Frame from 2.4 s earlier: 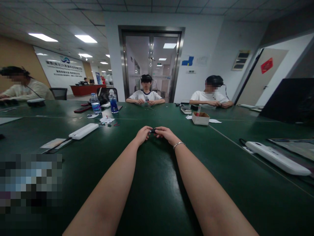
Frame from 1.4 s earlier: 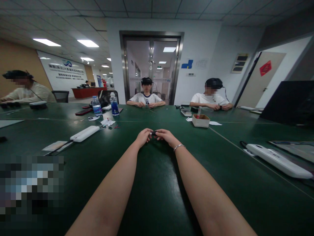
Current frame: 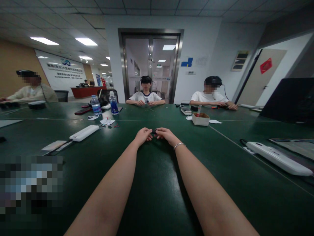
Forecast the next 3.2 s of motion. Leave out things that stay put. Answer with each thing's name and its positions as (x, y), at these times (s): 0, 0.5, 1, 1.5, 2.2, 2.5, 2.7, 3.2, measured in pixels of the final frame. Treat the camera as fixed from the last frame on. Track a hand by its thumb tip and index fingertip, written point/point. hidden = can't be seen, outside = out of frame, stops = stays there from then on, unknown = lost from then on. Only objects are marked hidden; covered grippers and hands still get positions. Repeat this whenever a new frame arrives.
right hand: (156, 132)/(155, 131) (156, 132)/(155, 131) (156, 132)/(155, 131) (156, 132)/(155, 131) (156, 132)/(155, 131) (156, 132)/(155, 131) (156, 132)/(155, 131) (154, 138)/(153, 135)

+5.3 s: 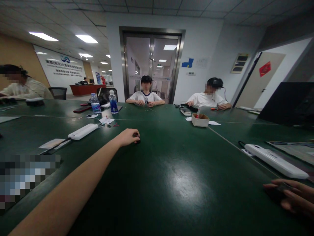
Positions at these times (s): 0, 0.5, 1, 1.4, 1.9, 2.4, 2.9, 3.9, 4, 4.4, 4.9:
small black gadget with a white tip: (137, 137) (145, 133) (147, 134) (148, 131) (152, 131) (153, 131) (152, 131) stops
left hand: (140, 140)/(140, 138) (148, 132)/(147, 132) (149, 133)/(149, 131) (147, 130)/(147, 128) (152, 129)/(151, 127) (151, 131)/(150, 128) (151, 130)/(150, 129) (151, 128)/(149, 131) (151, 128)/(149, 131) (150, 128)/(148, 134) (149, 127)/(148, 134)

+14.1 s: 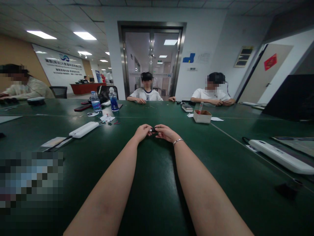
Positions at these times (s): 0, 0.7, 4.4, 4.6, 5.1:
left hand: (151, 127)/(152, 129) (151, 127)/(152, 128) (181, 213)/(194, 210) (170, 151)/(172, 153) (151, 123)/(152, 126)

